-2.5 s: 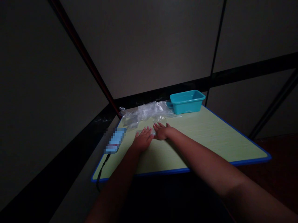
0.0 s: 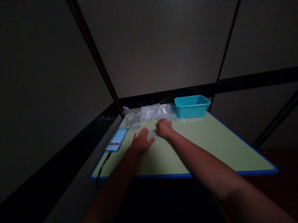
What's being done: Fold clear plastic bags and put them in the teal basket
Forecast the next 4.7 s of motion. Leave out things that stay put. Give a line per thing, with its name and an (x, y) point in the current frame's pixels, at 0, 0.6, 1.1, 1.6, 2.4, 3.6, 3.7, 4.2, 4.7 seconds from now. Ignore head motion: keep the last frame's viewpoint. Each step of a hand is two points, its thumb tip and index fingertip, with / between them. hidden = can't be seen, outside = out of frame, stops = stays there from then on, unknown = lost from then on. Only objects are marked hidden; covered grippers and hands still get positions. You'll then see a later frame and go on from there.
right hand: (154, 129)/(157, 125) (154, 131)/(155, 128) (155, 131)/(156, 131) (155, 129)/(155, 127) (151, 129)/(152, 131) (150, 123)/(154, 135) (151, 124)/(155, 135) (152, 126)/(151, 131) (150, 130)/(153, 137)

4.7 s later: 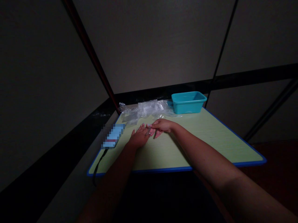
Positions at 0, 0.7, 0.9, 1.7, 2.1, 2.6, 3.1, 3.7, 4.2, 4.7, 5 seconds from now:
left hand: (150, 133)/(148, 126) (150, 132)/(150, 123) (150, 132)/(148, 126) (153, 133)/(152, 123) (144, 130)/(147, 123) (144, 131)/(140, 118) (149, 130)/(143, 119) (146, 131)/(151, 125) (141, 130)/(146, 121) (143, 131)/(143, 122) (135, 126)/(134, 119)
right hand: (147, 125)/(150, 133) (146, 125)/(148, 133) (148, 124)/(149, 132) (147, 123)/(148, 130) (149, 119)/(148, 125) (151, 120)/(153, 127) (152, 117)/(151, 123) (152, 116)/(149, 124) (152, 117)/(152, 125) (156, 130)/(155, 127) (155, 131)/(155, 127)

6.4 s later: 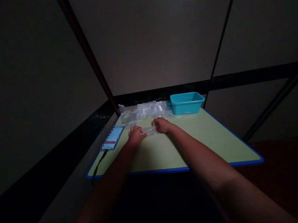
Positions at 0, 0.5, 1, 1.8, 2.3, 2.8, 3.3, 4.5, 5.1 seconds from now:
clear plastic bag: (149, 131) (149, 131) (144, 132) (143, 132) (143, 131) (144, 132) (144, 132) (148, 130) (147, 132)
left hand: (146, 134)/(143, 134) (145, 131)/(144, 132) (138, 123)/(141, 124) (134, 120)/(142, 122) (131, 120)/(142, 123) (132, 119)/(142, 123) (133, 120)/(143, 124) (147, 126)/(147, 133) (146, 127)/(146, 133)
right hand: (155, 130)/(154, 126) (152, 126)/(152, 125) (147, 136)/(146, 131) (145, 138)/(145, 132) (146, 134)/(145, 131) (146, 136)/(147, 131) (147, 136)/(148, 133) (150, 130)/(151, 128) (149, 134)/(148, 130)

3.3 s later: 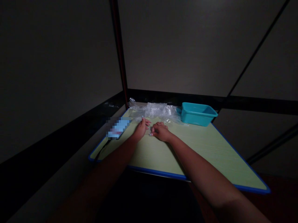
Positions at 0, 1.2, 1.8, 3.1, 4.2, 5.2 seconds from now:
left hand: (142, 115)/(150, 123) (154, 126)/(152, 132) (152, 126)/(151, 132) (149, 130)/(150, 130) (151, 128)/(149, 130) (153, 131)/(153, 128)
right hand: (151, 135)/(153, 132) (156, 130)/(158, 129) (154, 133)/(154, 129) (155, 133)/(155, 131) stops

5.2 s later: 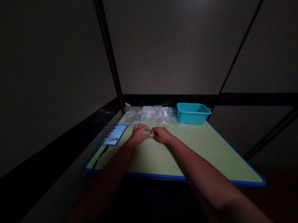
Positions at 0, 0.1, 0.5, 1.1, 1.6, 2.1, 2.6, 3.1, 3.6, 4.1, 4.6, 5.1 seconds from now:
left hand: (150, 134)/(150, 131) (150, 135)/(150, 133) (148, 135)/(148, 134) (145, 135)/(148, 133) (144, 133)/(147, 134) (145, 133)/(146, 133) (142, 134)/(148, 132) (145, 134)/(148, 133) (145, 133)/(147, 133) (145, 132)/(147, 133) (145, 128)/(146, 135) (146, 132)/(145, 134)

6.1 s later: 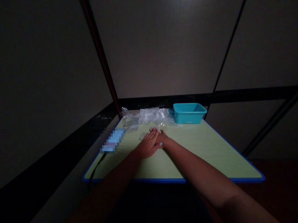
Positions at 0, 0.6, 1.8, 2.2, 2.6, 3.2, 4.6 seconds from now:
clear plastic bag: (145, 136) (150, 135) (150, 138) stops
left hand: (160, 143)/(159, 131) (154, 139)/(152, 131) (145, 136)/(139, 131) (146, 136)/(140, 131) (146, 136)/(140, 130) (152, 138)/(151, 129) (156, 140)/(157, 130)
right hand: (153, 146)/(146, 134) (154, 136)/(153, 127) (156, 133)/(158, 133) (157, 134)/(158, 133) (157, 133)/(159, 132) (157, 130)/(157, 127) (154, 143)/(155, 129)

